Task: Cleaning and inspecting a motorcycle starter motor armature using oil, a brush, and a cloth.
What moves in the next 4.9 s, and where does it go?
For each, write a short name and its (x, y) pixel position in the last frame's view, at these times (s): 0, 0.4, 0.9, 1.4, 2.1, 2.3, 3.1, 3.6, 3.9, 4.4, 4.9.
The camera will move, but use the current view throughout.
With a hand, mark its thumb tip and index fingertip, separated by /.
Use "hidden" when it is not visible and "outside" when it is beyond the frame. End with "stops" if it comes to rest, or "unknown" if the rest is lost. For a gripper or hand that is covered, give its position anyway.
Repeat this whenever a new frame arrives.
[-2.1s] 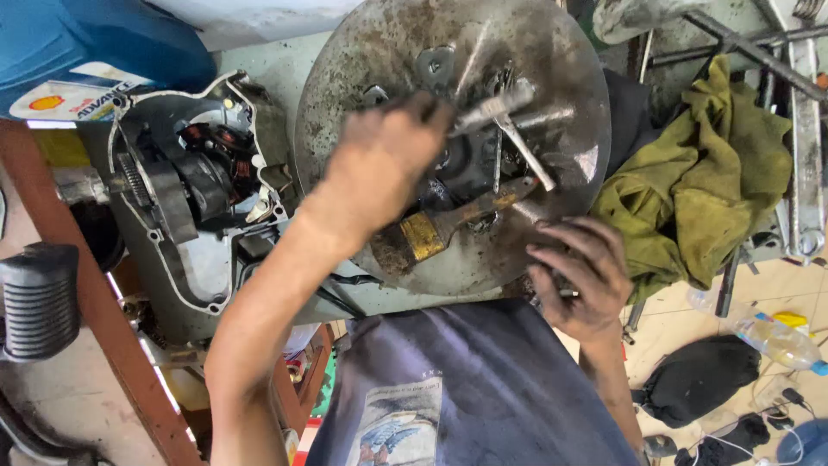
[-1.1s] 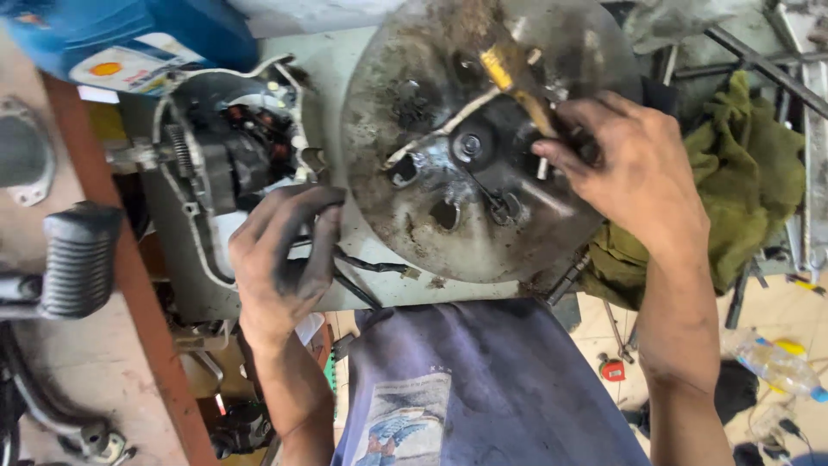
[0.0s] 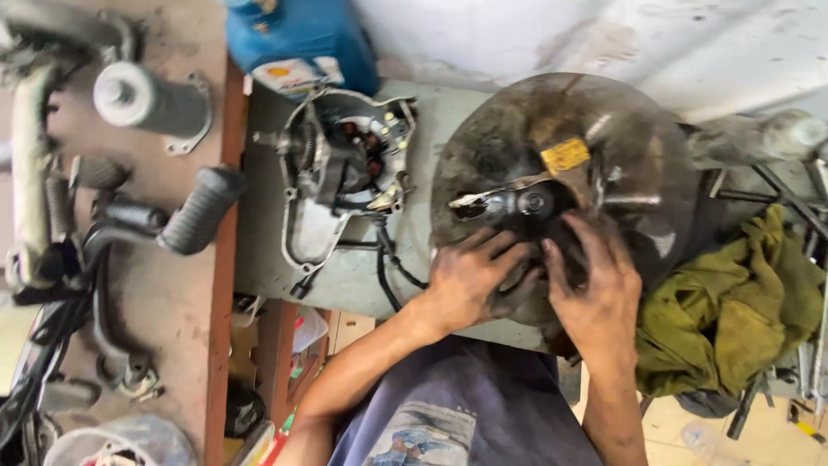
olive green cloth: (731, 311) (731, 311) (731, 311) (780, 362) (812, 331) stops
starter motor armature: hidden hidden hidden hidden hidden (744, 350) (727, 363) (552, 280) (576, 288) (575, 293) (566, 296)
left hand: (529, 282)/(527, 250) (351, 201)/(334, 185) (493, 268)/(498, 243) (466, 319)/(512, 301) (568, 377)/(585, 334) (591, 391)/(606, 354) (615, 362)/(632, 297) (534, 302)/(532, 243) (545, 296)/(560, 254) (537, 293)/(561, 259) (538, 306)/(562, 241)
right hand: (552, 242)/(568, 217) (601, 264)/(606, 255) (668, 247)/(709, 239) outside (746, 372)/(758, 347) (728, 346)/(779, 335) (754, 373)/(804, 376) (591, 312)/(610, 283) (590, 335)/(642, 301) (611, 338)/(653, 309) (588, 351)/(618, 324)

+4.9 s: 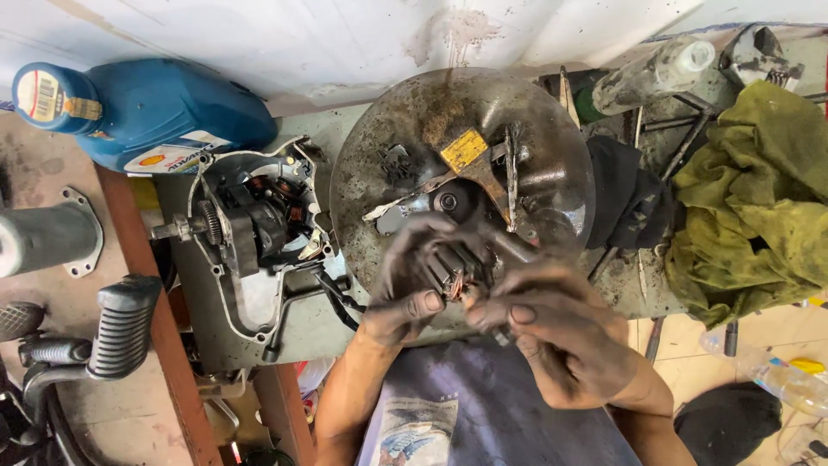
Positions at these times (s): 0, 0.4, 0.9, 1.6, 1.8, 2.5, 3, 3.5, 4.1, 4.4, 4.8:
starter motor armature: (466, 280) (463, 260) (480, 273) (463, 255) (463, 259) (471, 272) (484, 291) (477, 299) (471, 277) (475, 275) (434, 272)
left hand: (439, 301)/(454, 223) (467, 303)/(445, 231) (490, 316)/(465, 248) (443, 285)/(441, 213) (447, 290)/(442, 215) (451, 304)/(451, 228) (487, 323)/(472, 255) (395, 254)/(416, 243) (462, 287)/(460, 248) (393, 231)/(422, 229) (415, 298)/(428, 242)
right hand: (505, 324)/(508, 297) (503, 278)/(516, 241) (506, 276)/(516, 236) (493, 297)/(517, 248) (498, 295)/(519, 256) (507, 309)/(531, 265) (515, 311)/(537, 276) (509, 323)/(524, 311) (493, 312)/(502, 315) (508, 302)/(524, 299) (448, 316)/(464, 309)

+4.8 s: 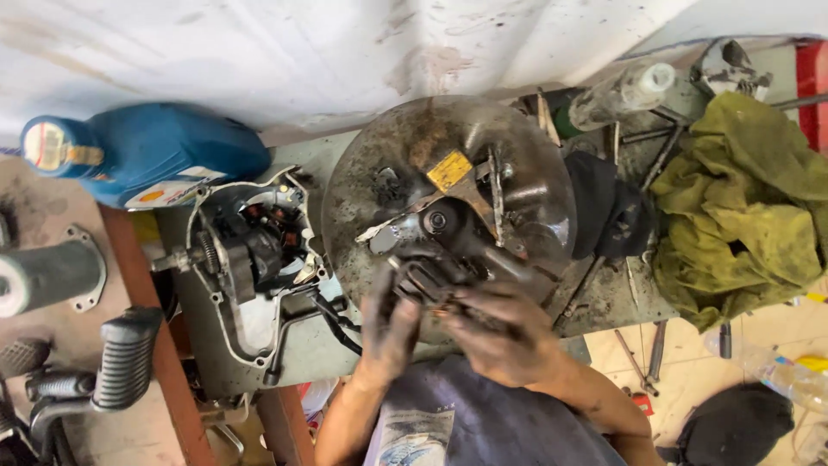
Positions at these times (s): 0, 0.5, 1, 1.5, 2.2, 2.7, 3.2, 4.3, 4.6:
starter motor armature: (431, 285) (400, 223) (428, 186) (396, 151) (439, 189) (445, 200) (433, 192) (330, 154) (377, 165)
slim white-handled brush: (497, 198) (497, 198) (494, 202) (640, 220) (558, 258) (561, 266) (605, 323) (491, 235) (491, 235)
left hand: (413, 311)/(424, 256) (396, 223)/(397, 163) (478, 224)/(433, 82) (404, 186)/(403, 74) (409, 138)/(458, 140) (404, 139)/(463, 165) (398, 117)/(458, 138) (353, 167)/(352, 86) (352, 128)/(409, 97)
right hand: (447, 327)/(461, 319) (547, 223)/(546, 196) (498, 189)/(511, 155) (618, 227)/(613, 196) (506, 210)/(530, 204) (507, 262)/(537, 242) (511, 310)/(533, 309) (568, 158)/(567, 147) (620, 113)/(651, 108)

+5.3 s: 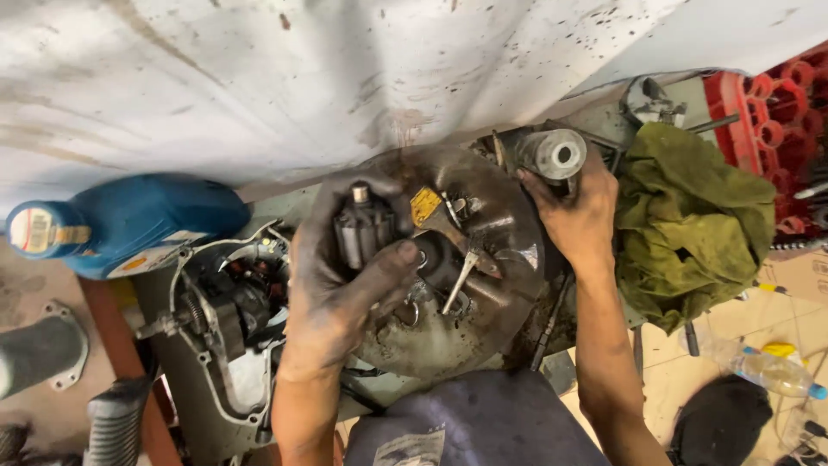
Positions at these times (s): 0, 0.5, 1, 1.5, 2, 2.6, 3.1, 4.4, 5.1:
starter motor armature: (367, 236) (401, 259) (407, 260) (415, 265) (411, 265) (423, 266) (417, 263) (418, 244) (417, 265)
grimy clear plastic bottle: (550, 155) (490, 204) (496, 203) (500, 200) (497, 195) (506, 199) (510, 193) stops
left hand: (414, 250)/(396, 188) (393, 214)/(416, 197) (408, 270)/(434, 207) (423, 233)/(441, 202) (423, 232)/(441, 203) (422, 215)/(444, 204) (418, 226)/(445, 211) (433, 236)/(442, 196) (423, 220)/(447, 194)
right hand: (520, 174)/(549, 145) (502, 216)/(499, 168) (525, 212)/(503, 167) (527, 207)/(500, 171) (510, 210)/(507, 157) (514, 213)/(509, 160) (524, 206)/(513, 158) (525, 204)/(499, 166) (522, 207)/(496, 175)

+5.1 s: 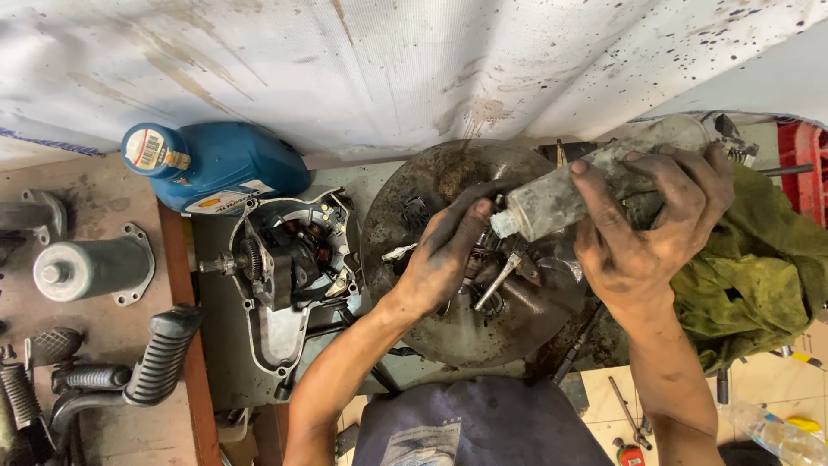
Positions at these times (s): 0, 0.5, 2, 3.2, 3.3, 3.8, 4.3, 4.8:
starter motor armature: (480, 249) (481, 240) (493, 238) (485, 232) (478, 238) (480, 228) (461, 208) (456, 218)
slim white-handled brush: (502, 276) (502, 276) (502, 276) (502, 276) (502, 276) (502, 276) (667, 223) (571, 265)
grimy clear plastic bottle: (599, 181) (602, 182) (631, 216) (636, 167) stops
left hand: (496, 205)/(520, 187) (486, 230)/(501, 186) (516, 248)/(530, 203) (500, 234)/(516, 206) (498, 230)/(511, 210) (492, 250)/(487, 155) (450, 182)/(482, 144) (451, 187)/(489, 157)
right hand: (590, 211)/(575, 174) (587, 216)/(587, 170) (588, 231)/(640, 193) (593, 192)/(627, 164) (611, 217)/(680, 186) (544, 298)/(513, 269) (588, 244)/(604, 226) (543, 253)/(548, 234)

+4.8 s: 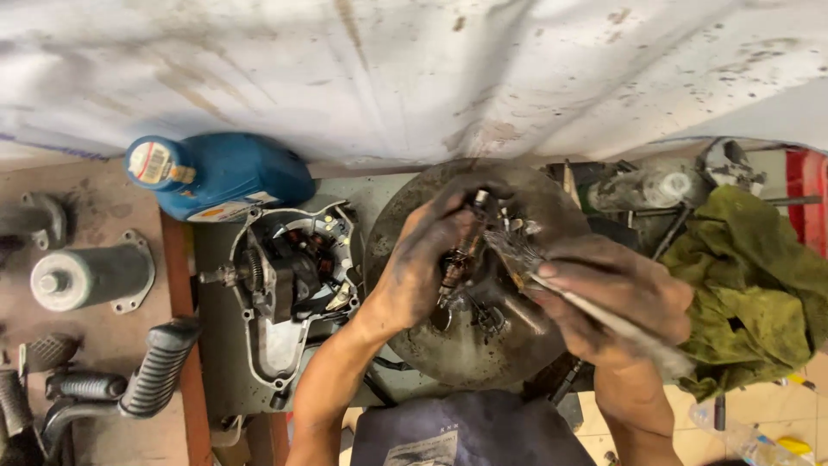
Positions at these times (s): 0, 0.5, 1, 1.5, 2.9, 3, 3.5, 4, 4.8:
starter motor armature: (464, 246) (455, 246) (474, 251) (482, 269) (479, 270) (471, 271) (486, 265) (441, 249) (423, 243)
slim white-handled brush: (582, 304) (568, 317) (586, 316) (602, 346) (613, 332) (586, 324) (639, 320) hidden hidden
left hand: (460, 216)/(499, 185) (449, 204)/(477, 182) (469, 221)/(487, 228) (475, 230)/(478, 201) (454, 259)/(512, 228) (447, 231)/(500, 215) (454, 231)/(480, 220) (449, 210)/(468, 190) (458, 223)/(448, 191)
right hand: (553, 286)/(558, 267) (539, 284)/(541, 279) (551, 289)/(569, 288) (565, 327)/(596, 333) (587, 310)/(602, 304) (549, 308)/(577, 311) (608, 301)/(618, 298) (500, 323)/(498, 298) (494, 285)/(490, 272)

